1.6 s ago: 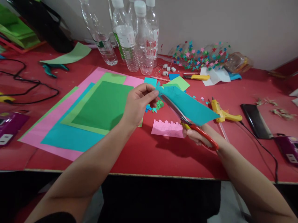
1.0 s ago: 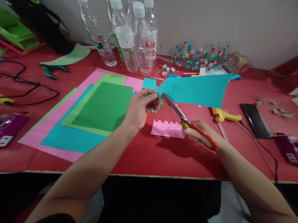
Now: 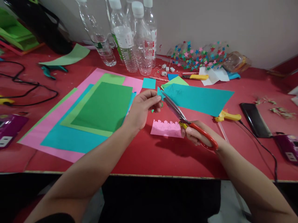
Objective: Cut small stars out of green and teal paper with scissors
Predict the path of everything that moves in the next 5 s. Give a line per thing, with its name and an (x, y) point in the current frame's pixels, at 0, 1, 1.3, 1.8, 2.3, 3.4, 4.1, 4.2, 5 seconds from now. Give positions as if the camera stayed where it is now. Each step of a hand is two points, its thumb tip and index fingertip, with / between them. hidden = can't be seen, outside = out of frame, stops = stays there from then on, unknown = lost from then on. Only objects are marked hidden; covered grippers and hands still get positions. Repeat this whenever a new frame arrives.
teal paper strip: (198, 99) (196, 86) (198, 83) (194, 83) (190, 85) (180, 108) (162, 112) (162, 112) (169, 112)
left hand: (162, 97)/(159, 101) (164, 97)/(160, 104) (165, 97)/(160, 104) (164, 97)/(159, 104) (163, 97)/(160, 102) (159, 93)/(159, 93) (156, 92)/(157, 97) (156, 92)/(157, 97) (159, 94)/(159, 98)
right hand: (183, 128)/(184, 137) (178, 127)/(182, 138) (176, 130)/(182, 140) (176, 130)/(184, 138) (177, 129)/(187, 136) (174, 133)/(182, 139) (181, 134)/(185, 139) (181, 134)/(185, 139) (177, 131)/(185, 138)

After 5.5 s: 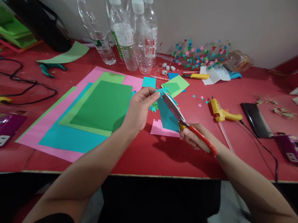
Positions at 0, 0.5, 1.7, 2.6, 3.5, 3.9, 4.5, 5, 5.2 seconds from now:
teal paper strip: (169, 112) (168, 113) (162, 109) (157, 112) (162, 111) (169, 111) (171, 111) (171, 112) (167, 113)

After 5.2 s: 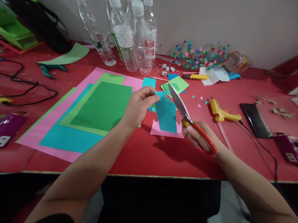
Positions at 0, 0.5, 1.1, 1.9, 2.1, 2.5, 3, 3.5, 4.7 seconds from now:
red-handled scissors: (188, 120) (189, 116) (197, 112) (183, 122) stops
teal paper strip: (166, 113) (154, 138) stops
small teal paper star: hidden (172, 124) (181, 123) (164, 96) stops
left hand: (160, 97)/(157, 100) (171, 122)/(169, 123) (181, 126)/(178, 128) (160, 98)/(160, 102) stops
right hand: (182, 127)/(186, 136) (179, 126)/(186, 131) (184, 121)/(187, 127) (178, 136)/(183, 136) (179, 136)/(184, 138) (178, 134)/(185, 138) (179, 135)/(188, 138) (179, 135)/(189, 138) (179, 133)/(186, 139)

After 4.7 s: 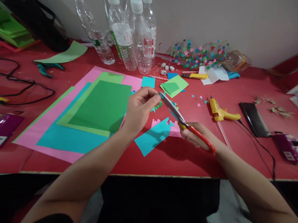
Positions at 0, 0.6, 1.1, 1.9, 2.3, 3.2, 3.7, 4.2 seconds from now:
red-handled scissors: (183, 123) (183, 122) (182, 122) (181, 123) (182, 120) (192, 109) (188, 110) (185, 113)
teal paper strip: (153, 137) (153, 137) (153, 137) (153, 137) (153, 137) (153, 137) (153, 137) (161, 134)
left hand: (159, 96)/(158, 101) (159, 97)/(158, 101) (160, 97)/(159, 101) (161, 98)/(159, 103) (162, 98)/(160, 104) (171, 106)/(169, 105) (167, 130)/(167, 119) (174, 122)/(172, 110)
right hand: (178, 132)/(186, 138) (179, 133)/(189, 138) (180, 132)/(182, 139) (176, 132)/(185, 139) (176, 128)/(185, 135) (184, 113)/(193, 123) (180, 116)/(188, 123) (178, 122)/(184, 126)

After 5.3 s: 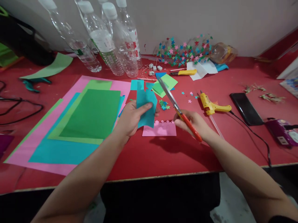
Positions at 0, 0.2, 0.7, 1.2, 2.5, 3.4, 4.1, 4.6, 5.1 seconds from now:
red-handled scissors: (178, 111) (176, 113) (175, 115) (176, 117) (175, 116) (175, 116) (174, 118) (171, 120) (171, 119)
teal paper strip: (147, 105) (142, 104) (142, 106) (141, 105) (140, 105) (139, 106) (142, 109) (146, 110) (146, 109)
left hand: (155, 103)/(154, 104) (150, 100)/(150, 100) stops
right hand: (172, 123)/(179, 125) (169, 127)/(178, 127) (170, 128)/(181, 129) (171, 126)/(183, 130) (171, 126)/(180, 131) (170, 127)/(182, 130) (170, 127)/(179, 133) (167, 127)/(175, 136) (165, 128)/(176, 136)

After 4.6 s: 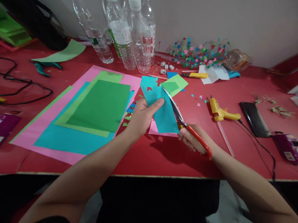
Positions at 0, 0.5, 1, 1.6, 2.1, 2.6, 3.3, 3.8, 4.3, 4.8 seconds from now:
red-handled scissors: (181, 121) (182, 121) (184, 120) (185, 119) (187, 115) (185, 117) (180, 121) stops
teal paper strip: (161, 108) (161, 108) (157, 107) (151, 111) (154, 108) (156, 105) (134, 89) (134, 87) (136, 87) (134, 77)
left hand: (165, 99)/(166, 107) (165, 99)/(167, 101) (162, 97)/(163, 98) (161, 101)/(161, 103) unknown
right hand: (176, 128)/(182, 138) (176, 129)/(184, 138) (179, 128)/(188, 135) (181, 128)/(189, 135) (185, 120)/(185, 133) (178, 123)/(184, 133) (176, 130)/(181, 138) (176, 130)/(181, 139) (177, 130)/(184, 138) (178, 132)/(186, 137)

